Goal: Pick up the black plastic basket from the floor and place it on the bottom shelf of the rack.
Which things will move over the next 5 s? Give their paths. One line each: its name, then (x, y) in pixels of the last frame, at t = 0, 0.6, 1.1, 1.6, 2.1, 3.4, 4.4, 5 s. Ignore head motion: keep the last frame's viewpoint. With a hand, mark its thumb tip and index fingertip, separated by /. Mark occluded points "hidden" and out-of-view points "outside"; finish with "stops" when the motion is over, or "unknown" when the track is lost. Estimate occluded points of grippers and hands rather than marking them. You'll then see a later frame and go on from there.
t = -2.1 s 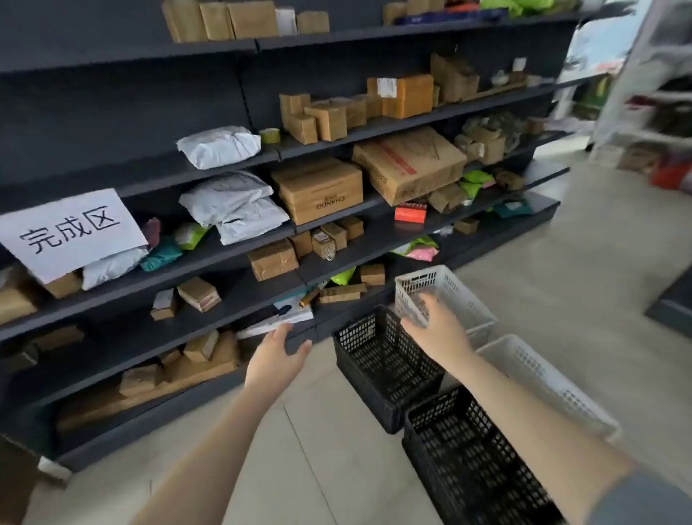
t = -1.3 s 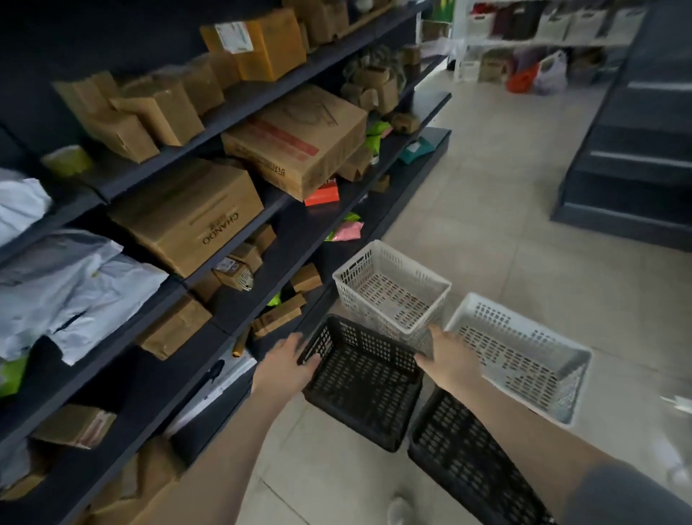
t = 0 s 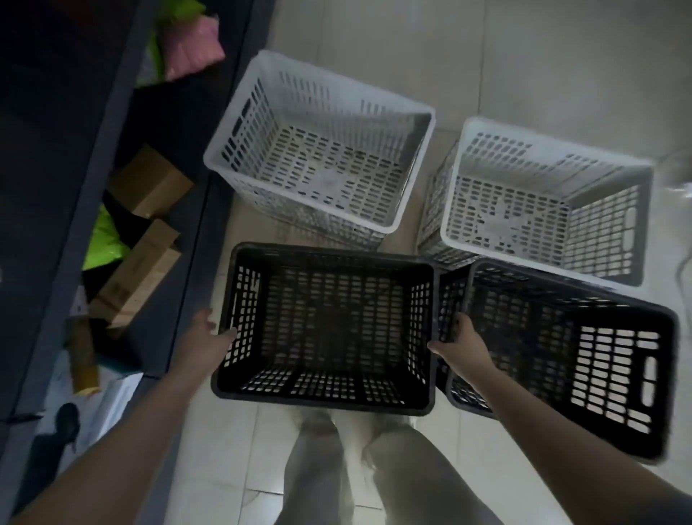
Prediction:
black plastic basket: (328, 328) (328, 328) (301, 344) (251, 456) hidden outside outside outside
left hand: (235, 329)/(210, 309) (232, 318)/(224, 313) (126, 352)/(115, 337) outside unknown
right hand: (430, 344)/(458, 316) (423, 326)/(430, 319) (446, 320)/(448, 302) outside unknown

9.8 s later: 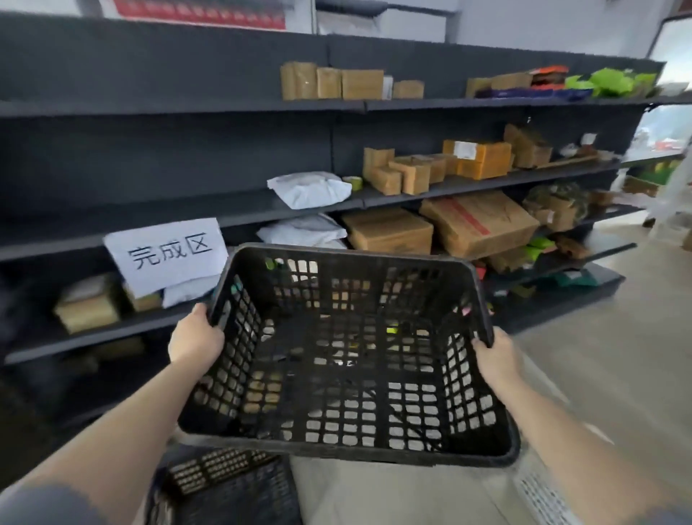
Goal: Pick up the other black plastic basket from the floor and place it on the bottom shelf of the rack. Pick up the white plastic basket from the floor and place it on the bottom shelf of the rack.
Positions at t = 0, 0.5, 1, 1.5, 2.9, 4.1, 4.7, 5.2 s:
black plastic basket: (348, 355) (178, 428) (194, 462) (217, 480) (221, 497) hidden hidden hidden
left hand: (216, 328)/(210, 321) outside (42, 456)/(45, 450) (100, 469)/(99, 468) (110, 494)/(108, 490) (307, 298)/(307, 282) (436, 290)/(435, 276) (474, 288)/(474, 281)
right hand: (477, 340)/(476, 336) (269, 365)/(275, 359) (256, 377)/(262, 374) (266, 404)/(272, 403) (271, 422)/(276, 425) (370, 329)/(395, 311) (511, 339)/(550, 340) (535, 337)/(563, 346)

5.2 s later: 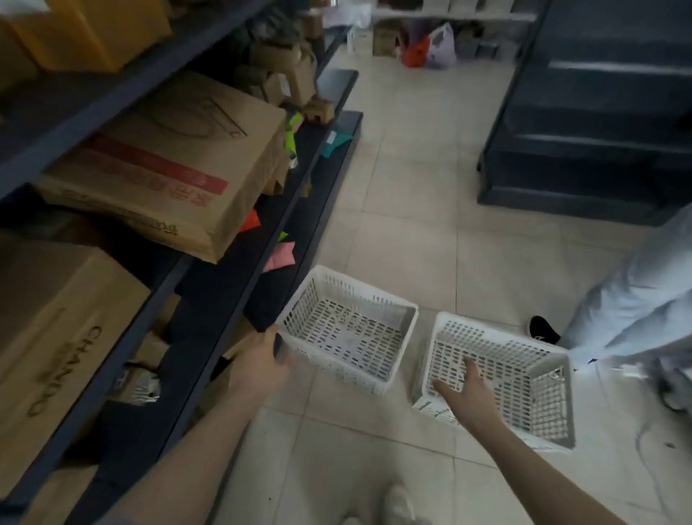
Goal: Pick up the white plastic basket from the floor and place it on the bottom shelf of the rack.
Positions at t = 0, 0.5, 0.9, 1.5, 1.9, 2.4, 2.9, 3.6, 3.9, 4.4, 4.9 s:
white plastic basket: (346, 328) (346, 328) (346, 328) (347, 350) (349, 354) (367, 279) (399, 233) (323, 356) outside hidden hidden
left hand: (291, 352)/(277, 324) (310, 307)/(301, 294) (305, 303)/(291, 291) (294, 315)/(290, 316) (283, 319)/(279, 324) (274, 237)/(269, 240) (268, 176)/(267, 183) outside unknown
right hand: (433, 380)/(465, 356) (404, 332)/(428, 326) (391, 335)/(415, 334) (401, 342)/(405, 338) (410, 326)/(412, 322) (467, 263)/(470, 257) (571, 213)/(564, 203) (539, 264)/(520, 240) (466, 461)/(442, 424) unknown

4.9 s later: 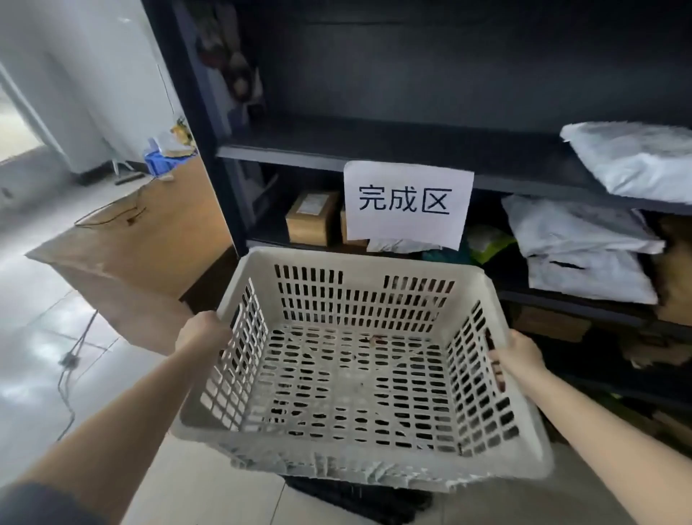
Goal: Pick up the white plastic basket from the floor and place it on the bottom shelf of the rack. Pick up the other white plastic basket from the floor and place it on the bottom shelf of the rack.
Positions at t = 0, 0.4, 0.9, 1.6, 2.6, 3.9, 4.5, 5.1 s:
white plastic basket: (359, 370) (345, 365) (350, 377) (350, 386) (350, 448) stops
left hand: (218, 332)/(221, 332) (235, 329)/(238, 329) (257, 335)/(258, 336) (260, 352)/(259, 354) (279, 327)/(270, 312) outside outside outside
right hand: (491, 351)/(493, 337) (464, 363)/(464, 351) (465, 396)/(481, 388) (455, 400)/(469, 394) (449, 389)/(489, 385) unknown

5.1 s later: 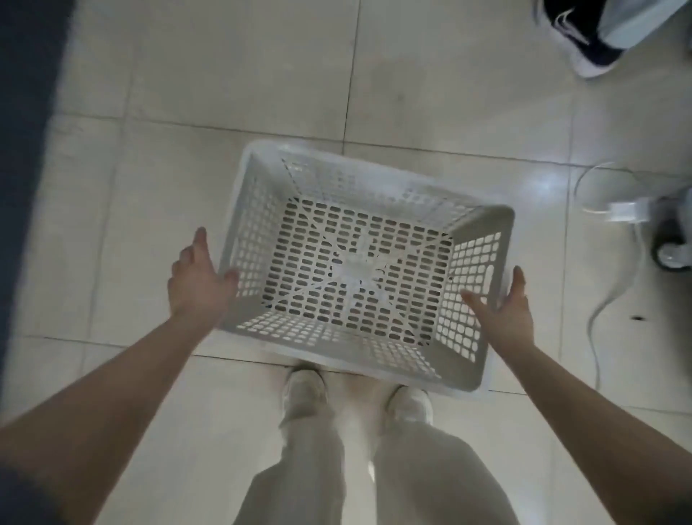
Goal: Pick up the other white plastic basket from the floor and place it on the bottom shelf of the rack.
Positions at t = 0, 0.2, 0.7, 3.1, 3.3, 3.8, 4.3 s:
white plastic basket: (362, 268) (361, 267) (349, 285) hidden hidden hidden hidden
left hand: (234, 271)/(195, 232) (242, 246)/(214, 219) (213, 276)/(202, 271) unknown
right hand: (463, 289)/(517, 268) (477, 280)/(516, 255) (480, 292)/(479, 288) unknown

